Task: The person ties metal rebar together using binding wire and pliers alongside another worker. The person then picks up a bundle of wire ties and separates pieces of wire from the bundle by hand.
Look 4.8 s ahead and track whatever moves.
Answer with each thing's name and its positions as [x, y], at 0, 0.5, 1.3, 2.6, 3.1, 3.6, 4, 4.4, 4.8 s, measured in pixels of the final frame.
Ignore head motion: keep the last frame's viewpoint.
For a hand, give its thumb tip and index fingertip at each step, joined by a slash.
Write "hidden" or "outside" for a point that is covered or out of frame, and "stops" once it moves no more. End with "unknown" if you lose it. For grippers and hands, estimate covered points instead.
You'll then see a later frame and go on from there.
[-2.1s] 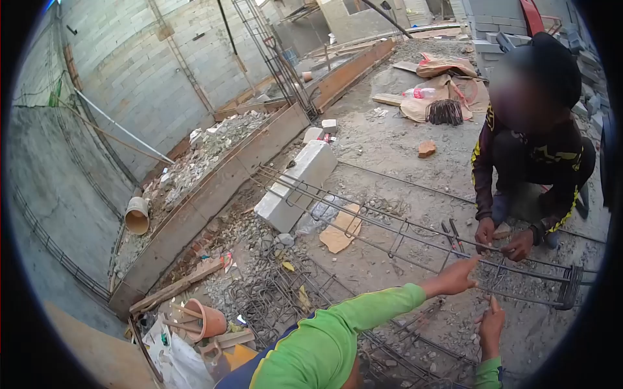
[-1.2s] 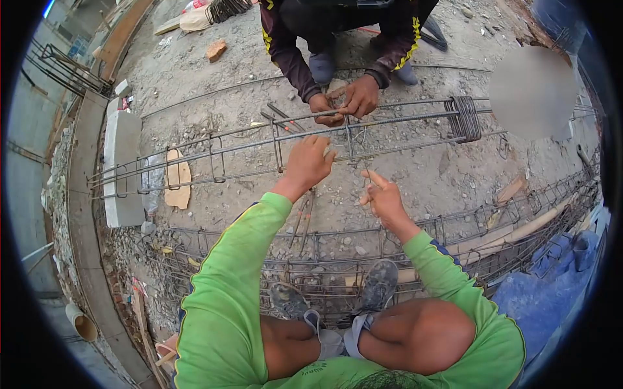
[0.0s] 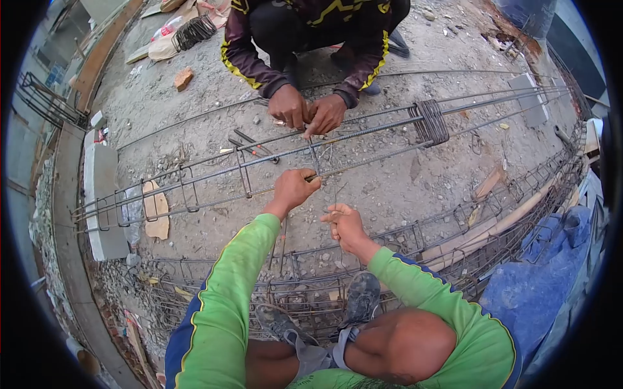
thin piece of binding wire: [335, 197] [351, 183] [321, 182] [322, 172] [324, 182] [323, 196] [332, 191] [321, 193] [321, 192]
left hand: [319, 180]/[315, 176] [318, 180]/[313, 178] [318, 176]/[313, 173] [316, 183]/[314, 187] [317, 184]/[315, 182] [310, 194]/[317, 186] [304, 193]/[315, 182] [309, 186]/[316, 177] [286, 240]/[272, 232]
right hand: [332, 215]/[329, 211] [350, 199]/[346, 192] [320, 191]/[315, 188] [324, 168]/[334, 160] [328, 195]/[328, 187] [322, 208]/[321, 208] [341, 179]/[337, 186] [323, 206]/[319, 216] [354, 224]/[353, 220]

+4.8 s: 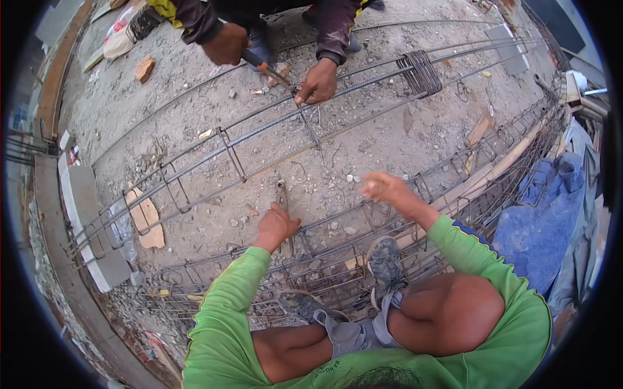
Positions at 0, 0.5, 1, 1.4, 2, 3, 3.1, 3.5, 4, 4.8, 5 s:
rusty long-handled pliers: [284, 209] [281, 230] [358, 185] [354, 174] [344, 175] [342, 191] [343, 189] [344, 195] [345, 193] [355, 196] [360, 197]
left hand: [292, 218]/[275, 212] [285, 232]/[290, 235] [379, 200]/[368, 184] [315, 159]/[301, 146] [314, 149]/[305, 147] [316, 155]/[306, 149] [316, 155]/[305, 149] [317, 156]/[305, 152] [310, 161]/[303, 159] [322, 175]/[325, 154] [362, 185]/[371, 176]
right hand: [369, 188]/[363, 183] [369, 207]/[365, 196] [362, 216]/[358, 185] [368, 182]/[363, 159] [365, 179]/[351, 155] [355, 211]/[355, 197] [360, 202]/[366, 179] [366, 193]/[359, 186] [357, 211]/[363, 199] [375, 181]/[360, 190] [378, 177]/[362, 194]

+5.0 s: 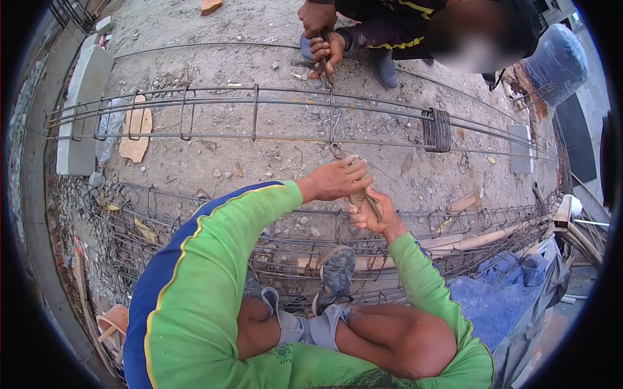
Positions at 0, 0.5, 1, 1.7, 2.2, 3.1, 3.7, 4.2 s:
rusty long-handled pliers: [356, 183] [357, 180] [362, 177] [353, 185] [349, 185] [317, 204] [325, 207] [332, 197]
thin piece of binding wire: [332, 145] [333, 145] [333, 144] [333, 142] [332, 144] [301, 193] [313, 182] [339, 197]
left hand: [353, 186]/[365, 180] [356, 185]/[356, 183] [358, 178]/[358, 175] [353, 186]/[366, 179] [341, 187]/[344, 184] [311, 199]/[312, 201] [308, 176]/[305, 176] [325, 193]/[324, 194]
right hand: [369, 187]/[349, 194] [363, 194]/[369, 184] [371, 185]/[371, 176] [351, 205]/[344, 204] [346, 206]/[356, 196] [351, 216]/[356, 186] [351, 212]/[353, 197] [343, 206]/[341, 203]

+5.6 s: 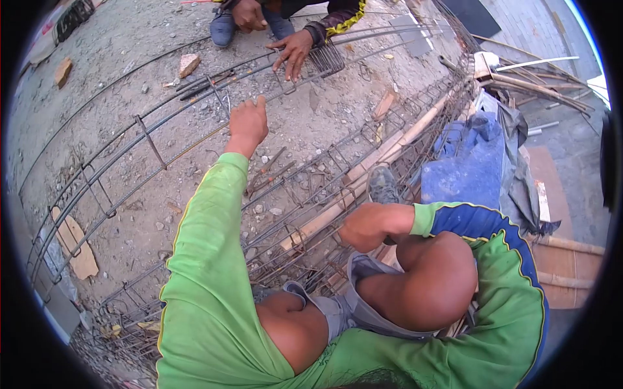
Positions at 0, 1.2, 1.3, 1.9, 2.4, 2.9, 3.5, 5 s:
thin piece of binding wire: hidden [321, 104] [318, 105] [303, 94] [304, 96] [300, 94] [303, 93] [307, 80]
left hand: [258, 116]/[258, 99] [305, 89]/[293, 86] [306, 88]/[292, 86] [302, 86]/[289, 87] [301, 88]/[285, 90] [300, 86]/[290, 86] [302, 84]/[296, 86] [302, 87]/[297, 87]
right hand: [362, 244]/[363, 240] [331, 112]/[327, 122] [329, 115]/[325, 124] [303, 104]/[296, 108] [301, 103]/[293, 105] [297, 102]/[290, 103] [303, 102]/[297, 101] [312, 70]/[307, 67]

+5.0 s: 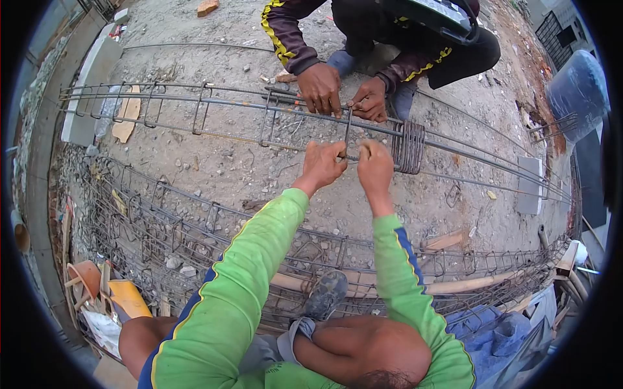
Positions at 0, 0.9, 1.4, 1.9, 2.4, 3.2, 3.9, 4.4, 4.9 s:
rusty long-handled pliers: [261, 205] [261, 205] [261, 205] [261, 205] [261, 205] [279, 208] [303, 218] [345, 233] [361, 198]
thin piece of binding wire: [352, 158] [346, 169] [344, 169] [347, 166] [343, 171] [344, 178] stops
left hand: [345, 162]/[340, 158] [342, 157]/[339, 158] [347, 158]/[339, 155] [341, 159]/[339, 155] [342, 156]/[340, 154] [276, 207]/[273, 198] [306, 253]/[311, 242] [351, 258]/[339, 205] [315, 154]/[320, 140]
right hand: [363, 151]/[362, 145] [341, 176]/[335, 178] [336, 176]/[333, 177] [349, 170]/[351, 172] [341, 178]/[332, 184] [327, 220]/[327, 220] [311, 249]/[311, 226] [344, 253]/[338, 232] [363, 213]/[368, 208]

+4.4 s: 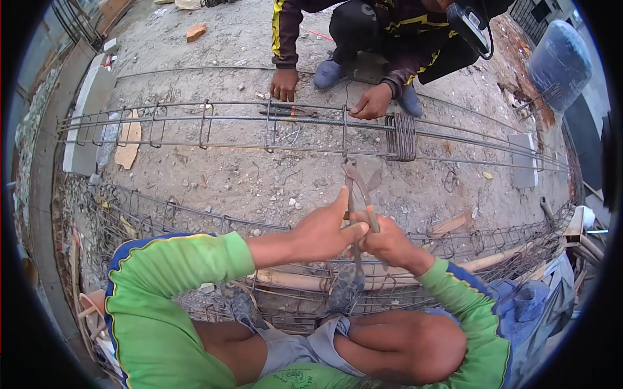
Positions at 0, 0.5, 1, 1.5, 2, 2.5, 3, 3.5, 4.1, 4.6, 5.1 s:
rusty long-handled pliers: [358, 209] [367, 188] [360, 181] [357, 182] [356, 194] [360, 187] [362, 190] [358, 193] [371, 179] [375, 171] [378, 171]
thin piece of binding wire: [345, 159] [345, 159] [345, 159] [345, 168] [347, 156] [350, 157] [354, 155] [351, 164] [354, 160] [358, 157] [359, 157]
left hand: [367, 232]/[348, 191] [318, 155]/[320, 142] [341, 160]/[331, 152] stops
right hand: [359, 234]/[350, 217] [369, 204]/[372, 199] [364, 196]/[365, 177] [362, 198]/[364, 183] [353, 201]/[345, 201] [357, 211]/[373, 201] [370, 199]/[355, 206] [353, 217]/[366, 204] [378, 191]/[385, 182] [385, 185]/[387, 171] [387, 191]/[389, 171]

